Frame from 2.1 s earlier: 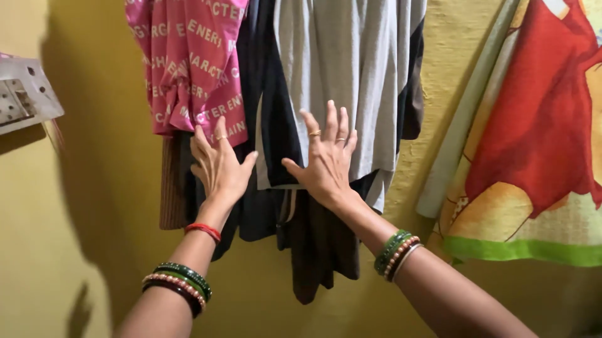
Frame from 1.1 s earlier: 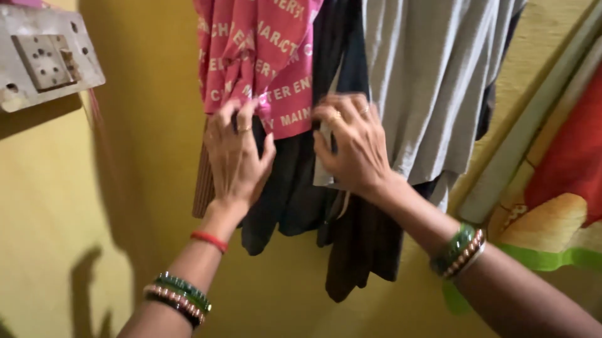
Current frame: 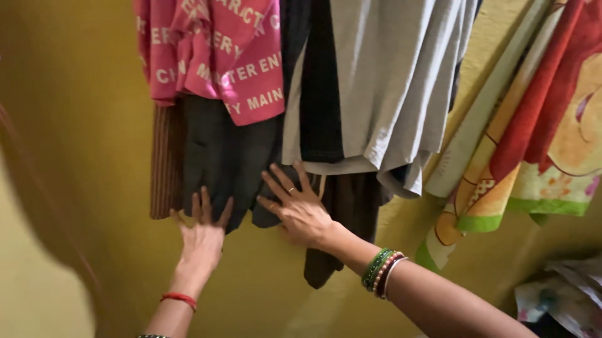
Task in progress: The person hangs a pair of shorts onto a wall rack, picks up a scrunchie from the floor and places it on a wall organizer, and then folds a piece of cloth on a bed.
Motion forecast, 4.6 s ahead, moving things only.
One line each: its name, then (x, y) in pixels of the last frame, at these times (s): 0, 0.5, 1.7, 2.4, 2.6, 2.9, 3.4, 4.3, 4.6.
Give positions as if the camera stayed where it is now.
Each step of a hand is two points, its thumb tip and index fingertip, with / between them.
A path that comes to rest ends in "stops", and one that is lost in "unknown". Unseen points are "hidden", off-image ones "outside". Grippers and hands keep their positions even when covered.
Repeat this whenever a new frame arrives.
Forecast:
left hand: (208, 240)/(227, 199) (280, 180)/(284, 138) (349, 150)/(350, 103) (330, 214)/(328, 174) (337, 223)/(329, 189) (392, 216)/(384, 184) (557, 270)/(564, 227) outside outside
right hand: (280, 229)/(262, 200) (310, 169)/(309, 131) (379, 120)/(388, 95) (353, 205)/(349, 167) (361, 219)/(355, 189) (403, 214)/(404, 186) (580, 264)/(598, 236) outside outside

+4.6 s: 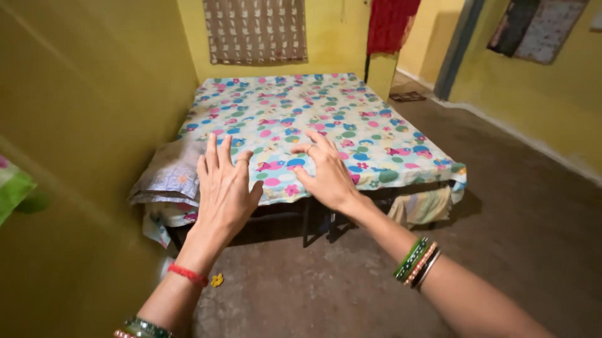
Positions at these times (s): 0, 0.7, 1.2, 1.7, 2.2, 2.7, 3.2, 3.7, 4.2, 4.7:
left hand: (258, 185)/(247, 152) (249, 156)/(242, 129) (215, 168)/(205, 145) (189, 183)/(175, 162) (187, 194)/(175, 178) (187, 216)/(176, 205) (195, 260)/(188, 251) (217, 291)/(213, 288) (219, 292)/(213, 290) (207, 271)/(198, 276)
right hand: (297, 170)/(295, 152) (286, 143)/(284, 129) (252, 148)/(248, 137) (214, 163)/(210, 153) (207, 173)/(202, 166) (203, 192)/(198, 187) (213, 240)/(209, 236) (228, 285)/(225, 280) (228, 297)/(220, 290) (212, 273)/(212, 270)

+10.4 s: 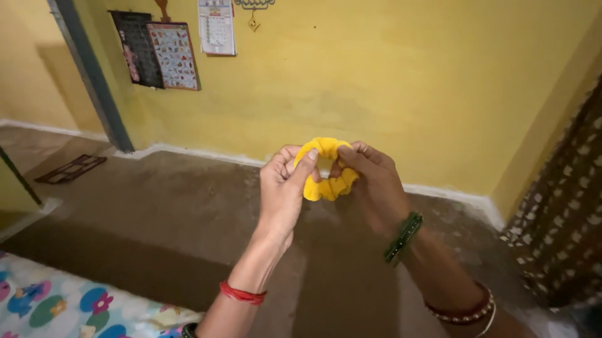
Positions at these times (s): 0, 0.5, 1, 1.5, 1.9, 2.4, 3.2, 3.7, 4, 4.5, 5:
yellow scrunchie: (326, 169) (317, 114) (303, 93) (291, 76) (297, 65) (300, 60) (282, 43) (275, 32) (268, 29) (262, 20) (258, 2)
left hand: (312, 152)/(316, 157) (308, 107)/(311, 112) (297, 89)/(299, 92) (288, 72)/(289, 75) (294, 61)/(296, 64) (297, 60)/(300, 62) (278, 43)/(281, 45) (272, 32)/(273, 34) (264, 29)/(263, 27) (259, 19)/(261, 18) (256, 2)/outside
right hand: (345, 148)/(342, 160) (331, 104)/(327, 113) (315, 86)/(311, 92) (303, 70)/(300, 76) (306, 59)/(302, 64) (306, 54)/(304, 58) (288, 39)/(287, 42) (280, 29)/(278, 31) (272, 26)/(271, 25) (266, 17)/(269, 15) (264, 0)/outside

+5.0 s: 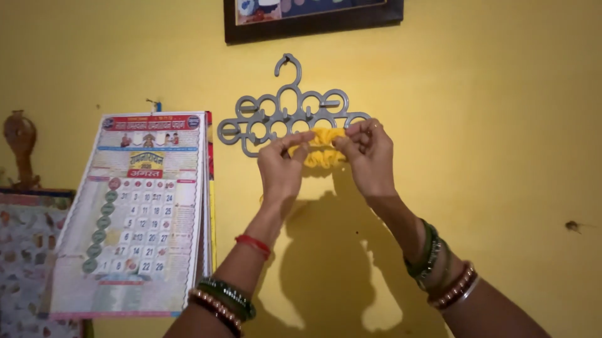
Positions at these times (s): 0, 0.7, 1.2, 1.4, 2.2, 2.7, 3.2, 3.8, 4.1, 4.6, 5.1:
yellow scrunchie: (323, 148) (314, 136) (312, 143) (310, 145) (311, 147) (310, 148) hidden hidden hidden hidden hidden
left hand: (307, 147)/(312, 134) (295, 130)/(302, 124) (294, 138)/(297, 133) (294, 142)/(294, 133) (297, 161)/(294, 155) (259, 181)/(254, 167) (139, 211)/(129, 197) outside outside outside outside
right hand: (340, 141)/(350, 136) (332, 129)/(341, 126) (329, 137)/(335, 134) (328, 143)/(334, 138) (328, 148)/(335, 140) (290, 164)/(294, 152) (167, 192)/(169, 183) outside outside outside outside

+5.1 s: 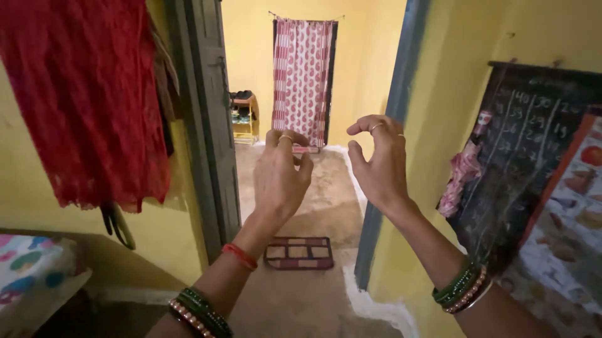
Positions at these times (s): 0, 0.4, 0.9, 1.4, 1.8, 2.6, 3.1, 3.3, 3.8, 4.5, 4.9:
left hand: (306, 156)/(302, 145) (291, 140)/(289, 130) (294, 115)/(291, 109) (285, 102)/(282, 98) (282, 99)/(280, 96) (288, 93)/(287, 91) (286, 87)/(286, 86) (285, 85)/(284, 84) (280, 81)/(279, 80) (265, 80)/(264, 78) (254, 81)/(252, 79)
right hand: (353, 145)/(356, 134) (331, 128)/(331, 121) (322, 109)/(321, 102) (309, 102)/(308, 97) (305, 99)/(305, 94) (312, 92)/(311, 89) (306, 85)/(305, 83) (304, 83)/(303, 81) (298, 79)/(297, 77) (279, 76)/(279, 75) (266, 76)/(265, 75)

